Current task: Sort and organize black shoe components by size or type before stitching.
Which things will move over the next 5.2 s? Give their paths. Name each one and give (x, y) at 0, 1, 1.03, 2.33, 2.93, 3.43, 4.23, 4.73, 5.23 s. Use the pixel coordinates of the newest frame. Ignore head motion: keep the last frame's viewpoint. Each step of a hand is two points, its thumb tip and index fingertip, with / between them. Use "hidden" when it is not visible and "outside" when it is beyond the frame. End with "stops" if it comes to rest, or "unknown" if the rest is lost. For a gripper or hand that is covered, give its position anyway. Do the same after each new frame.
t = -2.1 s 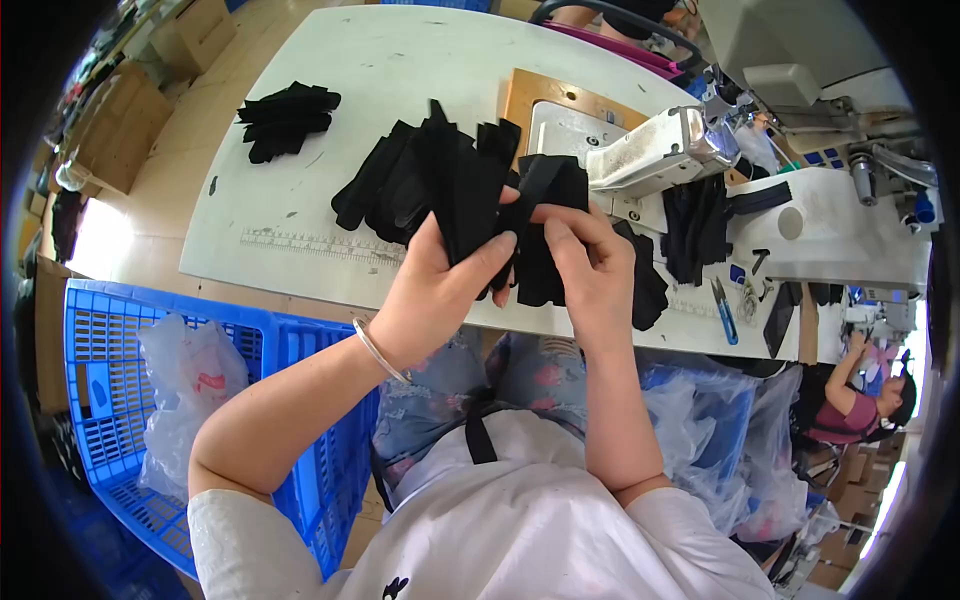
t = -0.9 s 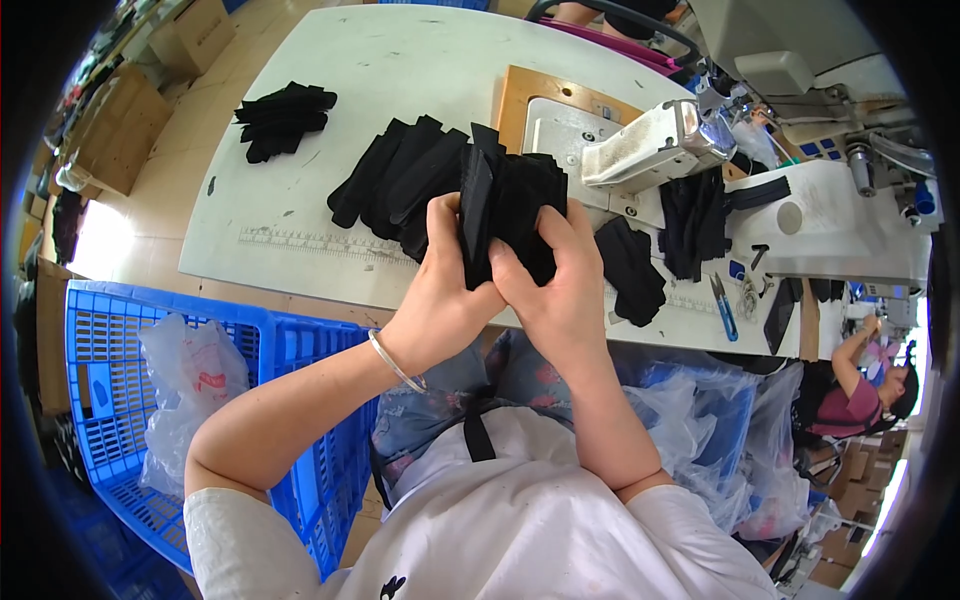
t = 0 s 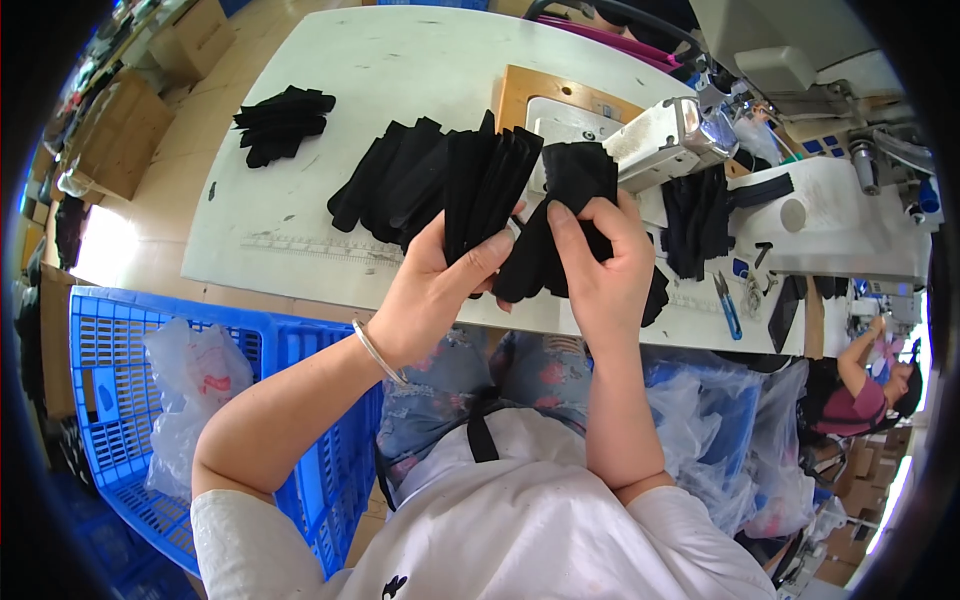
stack of black fabric strips: (570, 202) (550, 204) (550, 204) (552, 186) (559, 178) (559, 191) (532, 269) (452, 130) (212, 211)
bundle of black fabric strips: (483, 192) (479, 203) (479, 203) (460, 189) (471, 188) (496, 205) (480, 208) (588, 311) (568, 257)
left hand: (501, 234)/(512, 214) (493, 231)/(504, 236) (491, 235)/(503, 235) (472, 211)/(506, 222) (481, 239)/(500, 244) (492, 224)/(492, 230) (491, 236)/(511, 242) (559, 350)/(568, 304) (529, 309)/(525, 239)
right hand: (552, 212)/(563, 219) (523, 218)/(534, 205) (519, 217)/(532, 204) (523, 213)/(526, 197) (515, 218)/(530, 197) (545, 227)/(553, 202) (542, 298)/(542, 231) (450, 169)/(463, 104) (241, 225)/(224, 175)

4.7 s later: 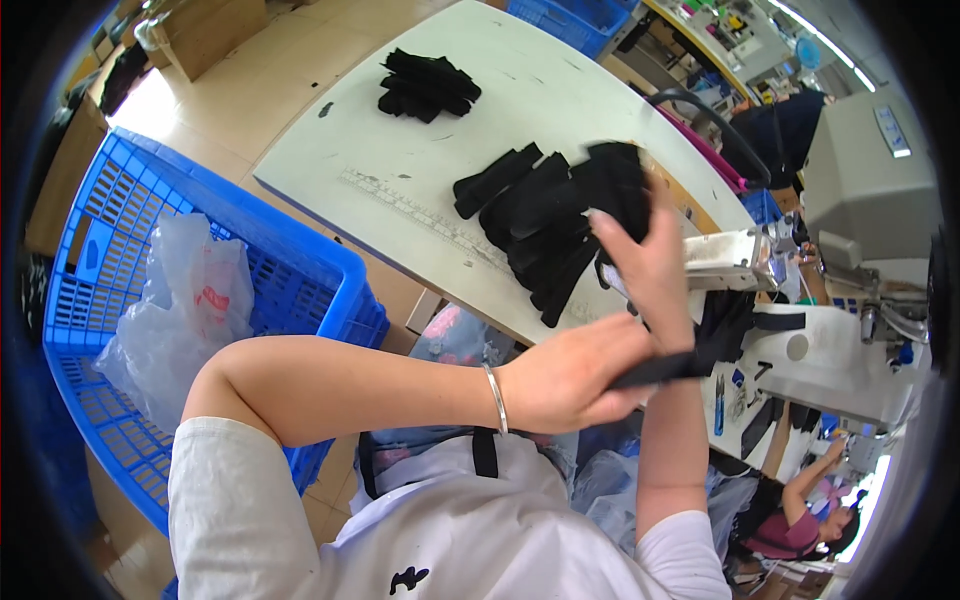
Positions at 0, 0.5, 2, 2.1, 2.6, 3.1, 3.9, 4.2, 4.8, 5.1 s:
stack of black fabric strips: (617, 187) (336, 126) (349, 145) stops
bundle of black fabric strips: (667, 367) (706, 324) (605, 352) (589, 353) (577, 259) (565, 260) (599, 295) (597, 292) (583, 291) (581, 321)
left hand: (634, 392)/(655, 358) (660, 350)/(682, 301) (594, 385)/(589, 381) (596, 375)/(589, 377) (576, 274)/(578, 280) (587, 269)/(595, 280) (611, 309)/(608, 307) (614, 292)/(618, 289) (595, 277)/(601, 288) (600, 307)/(599, 323)
right hand: (598, 216)/(624, 168) (348, 156)/(358, 100) (611, 335)/(609, 322) (628, 307)/(619, 289) (583, 287)/(609, 256) (604, 301)/(609, 278) (619, 319)/(616, 315) (638, 311)/(623, 308) (587, 349)/(609, 332) (643, 350)/(663, 329)

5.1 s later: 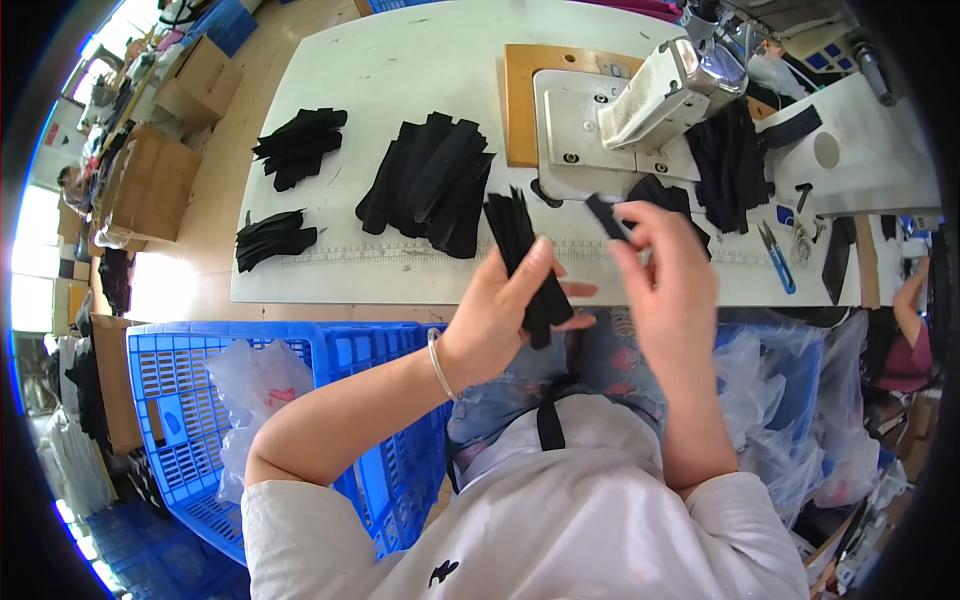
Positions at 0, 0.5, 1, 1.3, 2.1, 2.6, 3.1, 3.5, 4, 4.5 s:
bundle of black fabric strips: (526, 262) (555, 268) (552, 262) (549, 256) (510, 228) (527, 245) (529, 245) (533, 238) (524, 235) (534, 242)
left hand: (534, 239)/(553, 251) (592, 302)/(586, 273) (594, 288)/(603, 298) (590, 287)/(607, 300) (522, 217)/(560, 208) (560, 260)/(572, 241) (554, 258)/(570, 240) (541, 245)/(574, 246) (554, 268)/(558, 231) (571, 273)/(577, 256)
right hand: (611, 255)/(617, 221) (541, 250)/(554, 166) (482, 159)/(468, 130) (451, 199)/(420, 175) (583, 284)/(552, 257) (565, 257)/(583, 234) (574, 249)/(609, 217) (579, 246)/(613, 215) (592, 249)/(596, 211) (581, 258)/(605, 210)

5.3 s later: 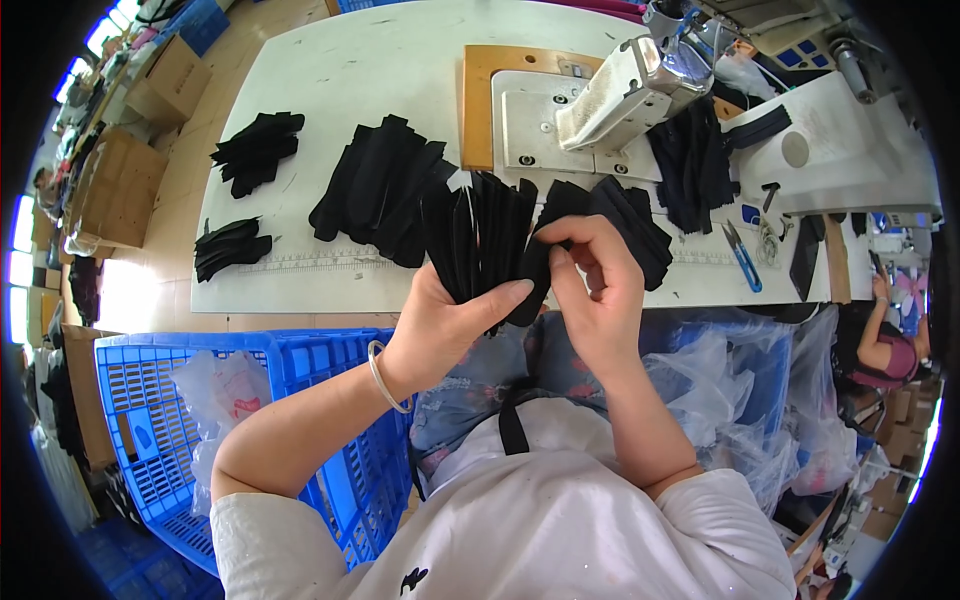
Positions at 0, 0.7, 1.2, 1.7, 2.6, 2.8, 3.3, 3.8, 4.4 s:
bundle of black fabric strips: (480, 243) (471, 242) (466, 243) (483, 244) (488, 243) (485, 244) (497, 241) stops
left hand: (520, 282)/(522, 272) (494, 271)/(509, 237) (502, 259)/(517, 225) (500, 267)/(508, 294) (516, 275)/(532, 273) (522, 283)/(531, 279) (512, 272)/(532, 265) (524, 291)/(532, 278) (530, 309)/(521, 278)
right hand: (547, 249)/(552, 236) (540, 249)/(546, 241) (551, 235)/(565, 209) (513, 262)/(537, 236) (529, 256)/(542, 236) (515, 265)/(539, 237) (539, 242)/(551, 220) (508, 263)/(534, 235) (490, 276)/(517, 240)

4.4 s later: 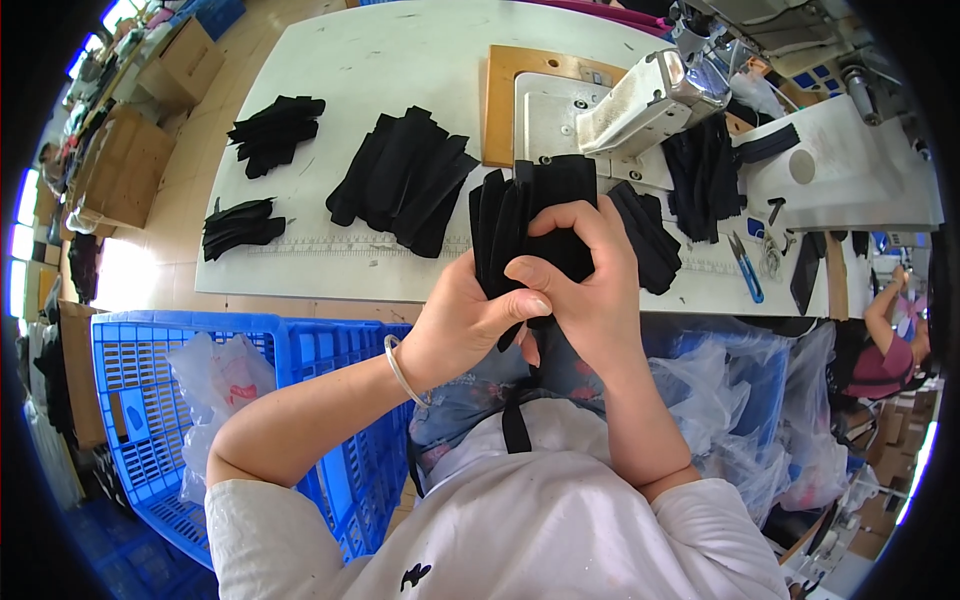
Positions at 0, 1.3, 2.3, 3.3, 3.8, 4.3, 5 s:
bundle of black fabric strips: (525, 232) (528, 223) (526, 223) (537, 211) (525, 222) (481, 210) (483, 219)
left hand: (551, 299)/(540, 270) (559, 306)/(533, 244) (565, 311)/(521, 250) (572, 323)/(516, 209) (560, 262)/(547, 206) (501, 198)/(516, 202) (529, 225)/(536, 226)
right hand: (511, 266)/(539, 233) (505, 262)/(538, 240) (501, 269)/(529, 227) (520, 265)/(536, 240) (530, 275)/(570, 173) (503, 263)/(514, 188) (571, 229)/(575, 185)

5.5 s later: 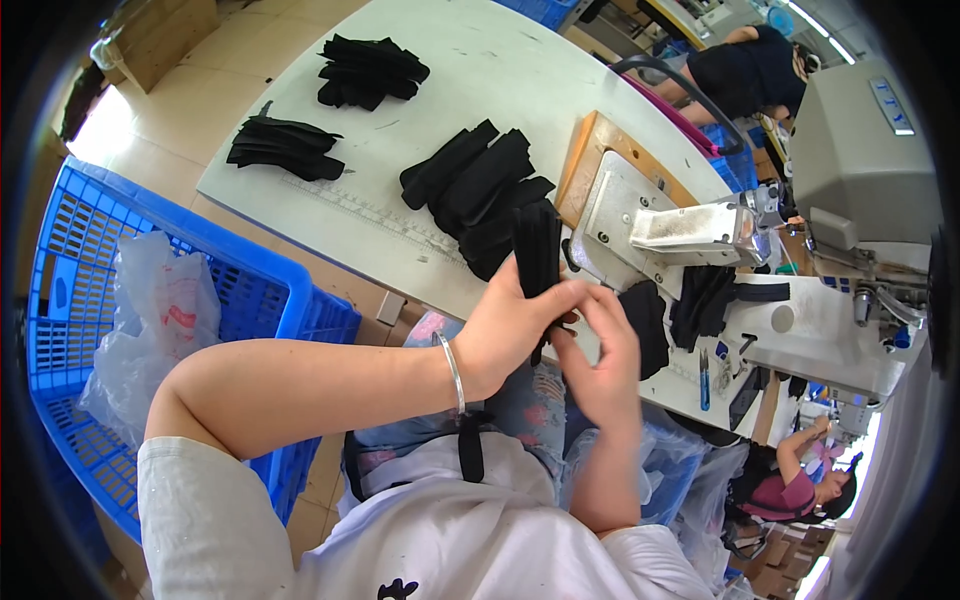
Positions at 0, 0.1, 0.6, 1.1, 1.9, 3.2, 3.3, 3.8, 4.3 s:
bundle of black fabric strips: (538, 262) (547, 268) (559, 327) (565, 322) (561, 304) (589, 315) (589, 336) (552, 401) (558, 374)
single black fabric strip: hidden hidden hidden (498, 199) (574, 142) (612, 386) hidden hidden hidden
left hand: (586, 286)/(576, 278) (585, 293)/(577, 293) (586, 349)/(576, 354) (589, 349)/(577, 353) (592, 325)/(581, 336) (616, 334)/(617, 347) (608, 367)/(614, 369) (546, 365)/(558, 368) (545, 414)/(551, 385)
right hand: (575, 324)/(573, 288) (607, 301)/(600, 279) (519, 224)/(521, 214) (512, 175)/(494, 158) (550, 159)/(552, 151) (633, 373)/(639, 366) (609, 378)/(618, 363) (563, 390)/(577, 355) (568, 369)/(592, 263)

